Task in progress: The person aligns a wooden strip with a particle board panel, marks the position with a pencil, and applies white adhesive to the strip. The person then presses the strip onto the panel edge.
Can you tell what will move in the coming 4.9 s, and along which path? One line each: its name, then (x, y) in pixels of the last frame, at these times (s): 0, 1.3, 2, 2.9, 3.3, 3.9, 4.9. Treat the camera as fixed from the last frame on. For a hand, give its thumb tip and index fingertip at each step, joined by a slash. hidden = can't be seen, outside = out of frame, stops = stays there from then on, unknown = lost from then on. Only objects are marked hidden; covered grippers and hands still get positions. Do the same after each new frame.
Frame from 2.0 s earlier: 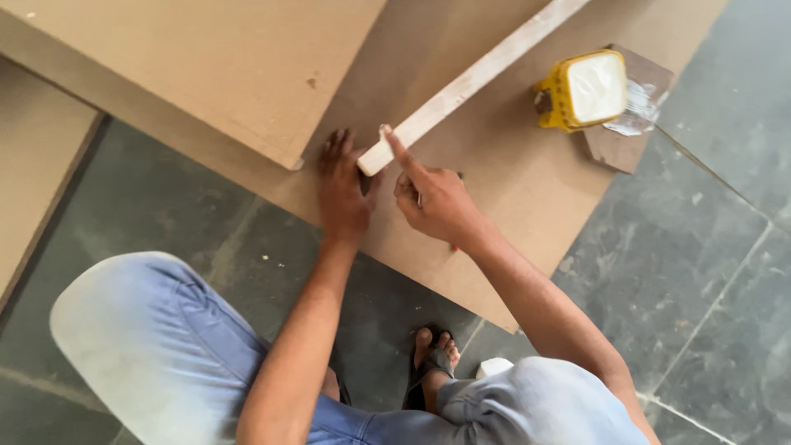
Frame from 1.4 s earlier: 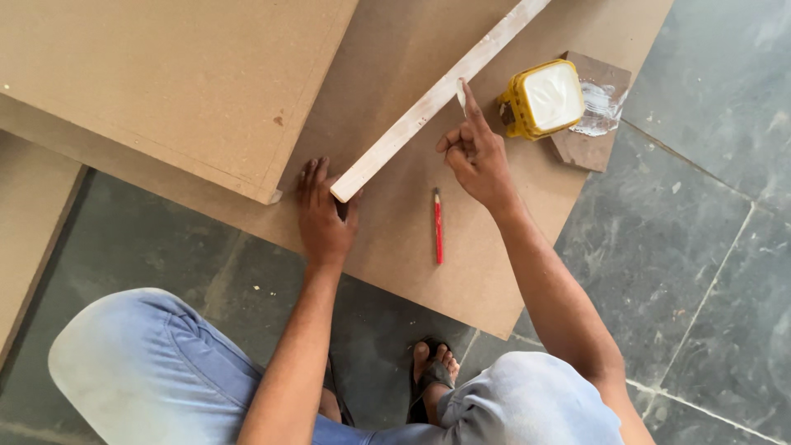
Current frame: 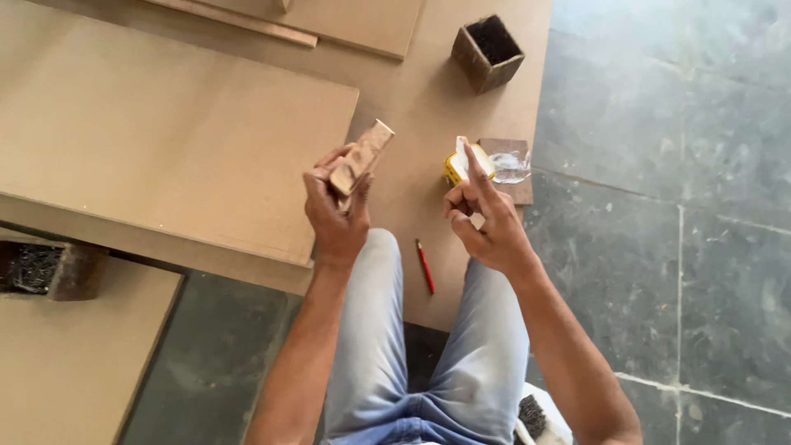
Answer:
light wooden strip: (361, 161) (390, 161) (396, 163) stops
left hand: (368, 175)/(343, 162) (396, 175)/(376, 150) (398, 179)/(381, 153) (400, 182)/(383, 156) stops
right hand: (462, 213)/(467, 139) (425, 190)/(421, 118) (439, 190)/(409, 135) (438, 198)/(420, 137) (424, 207)/(400, 151) (428, 220)/(396, 171) (434, 212)/(403, 162)

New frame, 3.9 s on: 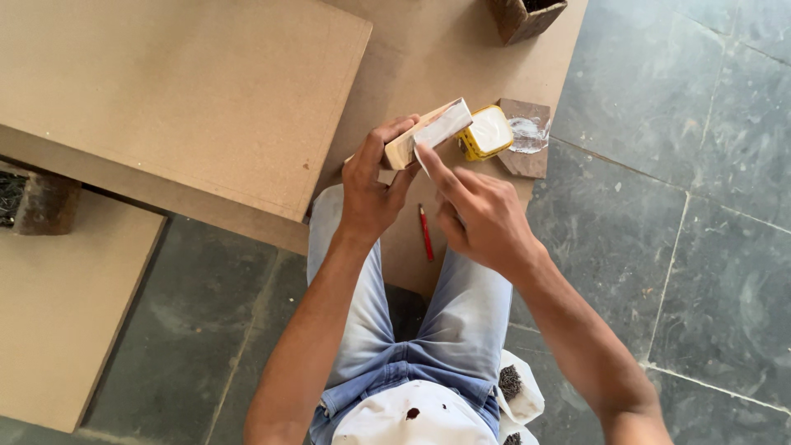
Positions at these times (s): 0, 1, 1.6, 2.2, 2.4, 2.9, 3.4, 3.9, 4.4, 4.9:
light wooden strip: (426, 136) (424, 138) (426, 138) (427, 136) (425, 133) (389, 95) (342, 176) (345, 224) (350, 229) (354, 230)
left hand: (421, 157)/(405, 123) (421, 158)/(405, 126) (424, 159)/(409, 126) (422, 157)/(408, 124) (421, 153)/(405, 122) (390, 123)/(375, 96) (330, 202)/(305, 186) (327, 260)/(302, 244) (331, 269)/(313, 255) (334, 272)/(313, 256)
right hand: (449, 203)/(423, 145) (459, 196)/(435, 139) (454, 185)/(459, 124) (464, 196)/(463, 133) (470, 193)/(525, 120) (485, 181)/(520, 111) (446, 213)/(462, 148) (401, 221)/(417, 164) (401, 255)/(417, 194) (407, 211)/(411, 156)

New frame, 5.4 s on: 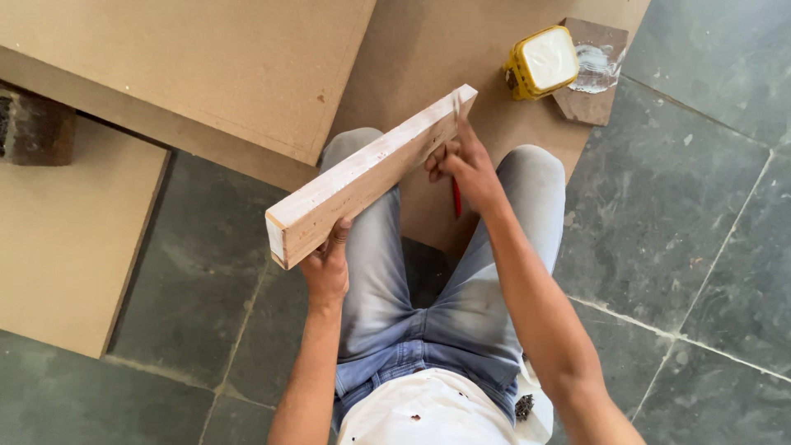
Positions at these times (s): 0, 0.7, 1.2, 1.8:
right hand: (444, 163)/(452, 99) (450, 146)/(473, 82) (462, 177)/(442, 125) (444, 159)/(462, 92)

